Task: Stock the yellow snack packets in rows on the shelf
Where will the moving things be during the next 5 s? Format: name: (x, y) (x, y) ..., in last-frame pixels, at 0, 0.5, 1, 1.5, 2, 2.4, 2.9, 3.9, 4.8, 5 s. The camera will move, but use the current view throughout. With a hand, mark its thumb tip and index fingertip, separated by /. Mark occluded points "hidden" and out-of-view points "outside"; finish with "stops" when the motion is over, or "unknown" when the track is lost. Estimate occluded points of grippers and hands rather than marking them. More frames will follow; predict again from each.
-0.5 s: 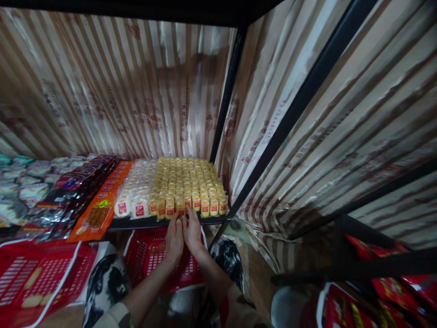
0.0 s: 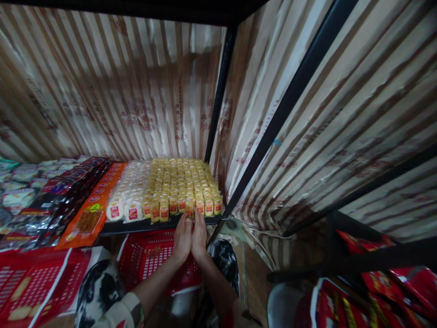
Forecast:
left hand: (187, 220)/(188, 214) (188, 219)/(190, 213) (190, 218)/(192, 213) (191, 218)/(193, 213) (194, 218)/(195, 212) (190, 221)/(193, 216) (166, 224)/(162, 215) (175, 221)/(175, 212) (181, 220)/(181, 213) (181, 221)/(181, 213)
right hand: (193, 223)/(194, 209) (193, 223)/(192, 212) (195, 223)/(193, 211) (194, 224)/(193, 211) (195, 220)/(194, 209) (195, 224)/(194, 211) (180, 226)/(175, 211) (185, 225)/(181, 209) (185, 229)/(183, 215) (191, 232)/(187, 216)

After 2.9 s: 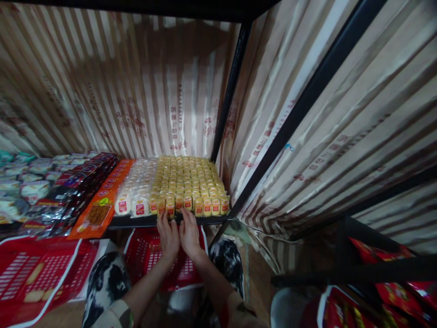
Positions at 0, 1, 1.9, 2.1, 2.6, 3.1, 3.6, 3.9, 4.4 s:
left hand: (172, 221)/(168, 212) (181, 218)/(181, 209) (186, 218)/(187, 211) (187, 219)/(187, 211) (187, 220)/(188, 213) (189, 223)/(191, 217) (189, 220)/(192, 214) stops
right hand: (185, 224)/(181, 209) (191, 223)/(187, 207) (191, 226)/(188, 213) (196, 230)/(193, 214) (191, 223)/(189, 211) (193, 224)/(190, 211) (199, 225)/(197, 209) stops

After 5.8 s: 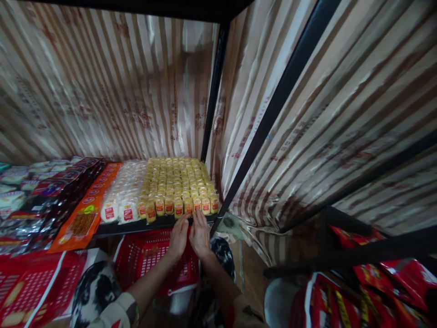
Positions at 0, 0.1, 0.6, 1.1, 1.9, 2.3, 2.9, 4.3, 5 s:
right hand: (196, 226)/(193, 212) (195, 225)/(193, 211) (194, 220)/(192, 207) (193, 217)/(193, 205) (195, 219)/(192, 205) (195, 220)/(193, 206) (202, 223)/(201, 208) (203, 221)/(199, 205) (203, 223)/(197, 209)

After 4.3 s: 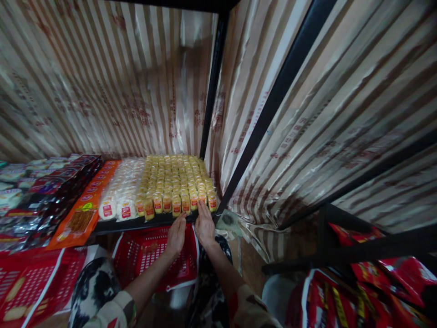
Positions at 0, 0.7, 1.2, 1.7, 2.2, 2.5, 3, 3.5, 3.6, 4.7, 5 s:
left hand: (183, 218)/(187, 214) (182, 220)/(186, 215) (170, 226)/(174, 221) (146, 219)/(145, 213) (151, 216)/(149, 213) (160, 215)/(160, 213) (163, 212)/(163, 211) (164, 212)/(161, 212) (164, 213)/(163, 213) (166, 212)/(167, 211) (170, 218)/(173, 210)
right hand: (201, 219)/(197, 202) (201, 220)/(195, 206) (184, 232)/(176, 219) (157, 225)/(150, 213) (158, 225)/(152, 213) (168, 229)/(164, 215) (170, 230)/(166, 215) (178, 225)/(173, 210) (178, 225)/(173, 209) (177, 224)/(173, 208) (176, 222)/(173, 208)

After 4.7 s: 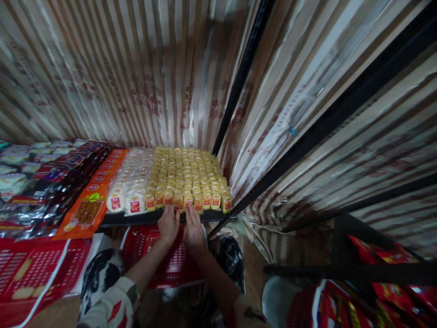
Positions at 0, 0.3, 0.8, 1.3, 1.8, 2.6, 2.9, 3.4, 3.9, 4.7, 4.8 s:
left hand: (177, 210)/(178, 209) (182, 217)/(185, 209) (183, 221)/(188, 209) (182, 222)/(188, 209) (183, 223)/(188, 210) (183, 229)/(189, 212) (177, 231)/(183, 212) (150, 249)/(159, 233) (116, 263)/(130, 253) (89, 282)/(104, 276) (86, 287)/(102, 281)
right hand: (189, 225)/(186, 207) (188, 222)/(185, 208) (195, 227)/(191, 209) (200, 222)/(196, 206) (201, 222)/(196, 206) (199, 224)/(197, 208) (197, 229)/(195, 215) (166, 246)/(164, 231) (145, 230)/(140, 209) (144, 219)/(144, 202) (143, 219)/(144, 203)

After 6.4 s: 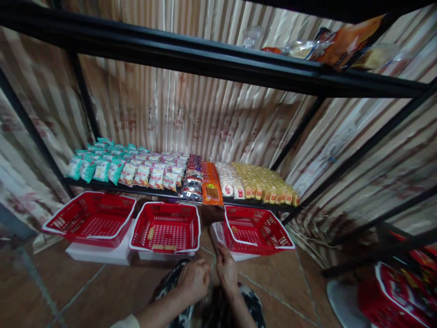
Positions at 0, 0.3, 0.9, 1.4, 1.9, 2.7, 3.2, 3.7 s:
left hand: (205, 273)/(210, 276) (166, 261)/(172, 263) (127, 222)/(135, 218) (152, 188)/(157, 180) (151, 189)/(158, 182) (150, 185)/(154, 176) (155, 182)/(152, 171) (155, 185)/(156, 175)
right hand: (221, 255)/(216, 247) (197, 242)/(191, 232) (167, 201)/(165, 189) (172, 195)/(173, 182) (170, 194)/(171, 184) (165, 187)/(170, 177) (175, 170)/(177, 165) (172, 174)/(173, 168)

